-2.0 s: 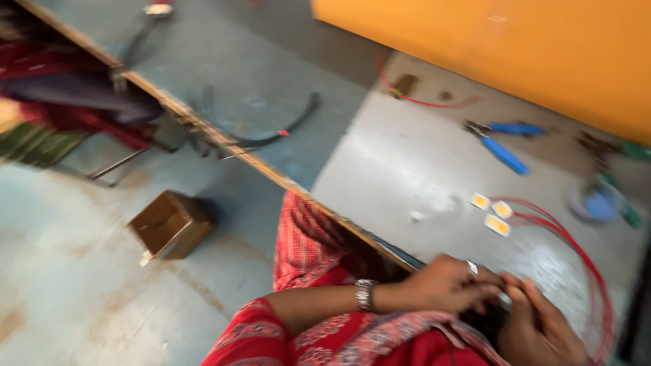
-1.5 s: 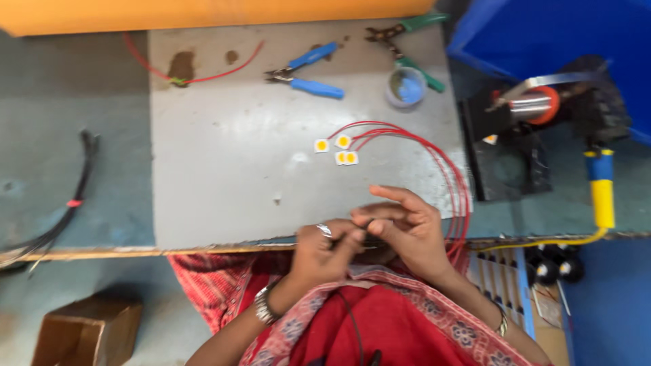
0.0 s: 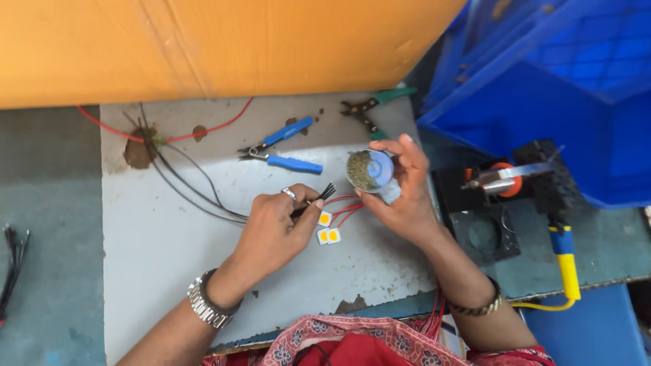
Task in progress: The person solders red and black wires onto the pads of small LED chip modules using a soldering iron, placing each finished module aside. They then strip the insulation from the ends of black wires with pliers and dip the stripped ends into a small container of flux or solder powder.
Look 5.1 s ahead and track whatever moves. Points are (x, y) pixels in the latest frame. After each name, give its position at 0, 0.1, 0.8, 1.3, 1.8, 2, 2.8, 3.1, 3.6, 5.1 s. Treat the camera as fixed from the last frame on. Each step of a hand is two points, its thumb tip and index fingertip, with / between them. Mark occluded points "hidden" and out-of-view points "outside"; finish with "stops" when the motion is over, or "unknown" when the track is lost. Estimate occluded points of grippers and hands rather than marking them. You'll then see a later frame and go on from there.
small blue flux cup: (370, 170) (369, 176) (350, 195) (342, 201) (341, 203) (341, 202) (356, 181) (357, 185) (362, 179) (340, 195)
left hand: (312, 207)/(310, 204) (314, 208)/(311, 209) (319, 215)/(316, 218) (326, 217)/(323, 222) (329, 216)/(323, 221) (327, 216)/(323, 221) (326, 215)/(318, 212) (331, 219)/(316, 218) (328, 215)/(314, 217) (305, 210)/(294, 213)
right hand: (360, 190)/(404, 138) (360, 198)/(404, 148) (348, 212)/(382, 173) (345, 214)/(378, 185) (350, 215)/(382, 186) (346, 215)/(381, 184) (354, 203)/(414, 146) (349, 207)/(404, 147) (352, 201)/(411, 140) (335, 215)/(382, 165)

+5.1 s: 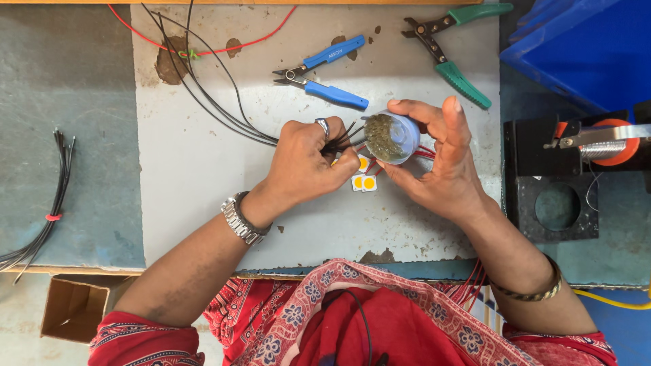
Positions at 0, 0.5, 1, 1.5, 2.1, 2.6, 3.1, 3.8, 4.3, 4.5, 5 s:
small blue flux cup: (391, 137) (384, 144) (384, 146) (383, 145) (382, 147) (384, 144) (383, 149) (402, 131) (406, 127) (412, 123) (415, 120)
left hand: (348, 151)/(336, 152) (355, 154)/(336, 156) (360, 153)/(341, 156) (360, 154)/(342, 157) (360, 153)/(341, 159) (360, 153)/(340, 157) (360, 153)/(340, 158) (349, 135)/(336, 150) (347, 131)/(345, 146) stops
right hand: (380, 160)/(452, 103) (378, 167)/(445, 111) (379, 168)/(440, 114) (376, 165)/(436, 112) (375, 169)/(431, 116) (376, 165)/(437, 112) (375, 169)/(434, 115) (392, 157)/(494, 78) (394, 155)/(509, 74) (398, 152)/(518, 64) (398, 148)/(519, 58)

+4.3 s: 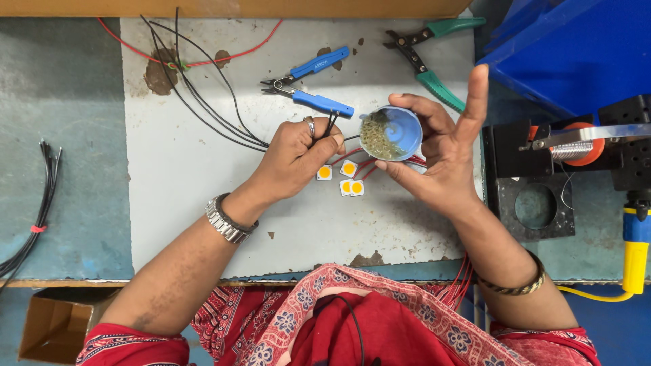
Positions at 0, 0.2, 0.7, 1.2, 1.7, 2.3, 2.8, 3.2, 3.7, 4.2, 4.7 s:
small blue flux cup: (391, 133) (395, 129) (398, 126) (393, 127) (395, 127) (400, 116) stops
small bunch of loose black wires: (237, 133) (237, 133) (237, 133) (237, 133) (236, 133) (237, 133) (237, 132) (234, 132) (226, 132) stops
left hand: (334, 138)/(334, 153) (334, 139)/(333, 151) (334, 140)/(334, 151) (344, 147)/(330, 155) (345, 147)/(327, 155) (343, 145)/(324, 153) (341, 142)/(337, 143) (333, 137)/(326, 137) (320, 127)/(320, 121) (313, 120)/(316, 122) (320, 124)/(324, 127)
right hand: (381, 161)/(484, 82) (384, 158)/(492, 72) (384, 154)/(492, 67) (379, 157)/(472, 75) (379, 156)/(476, 74) (385, 142)/(458, 64) (380, 147)/(434, 60) (390, 151)/(444, 58) (452, 205)/(332, 185) (443, 199)/(329, 175) (458, 207)/(333, 200)

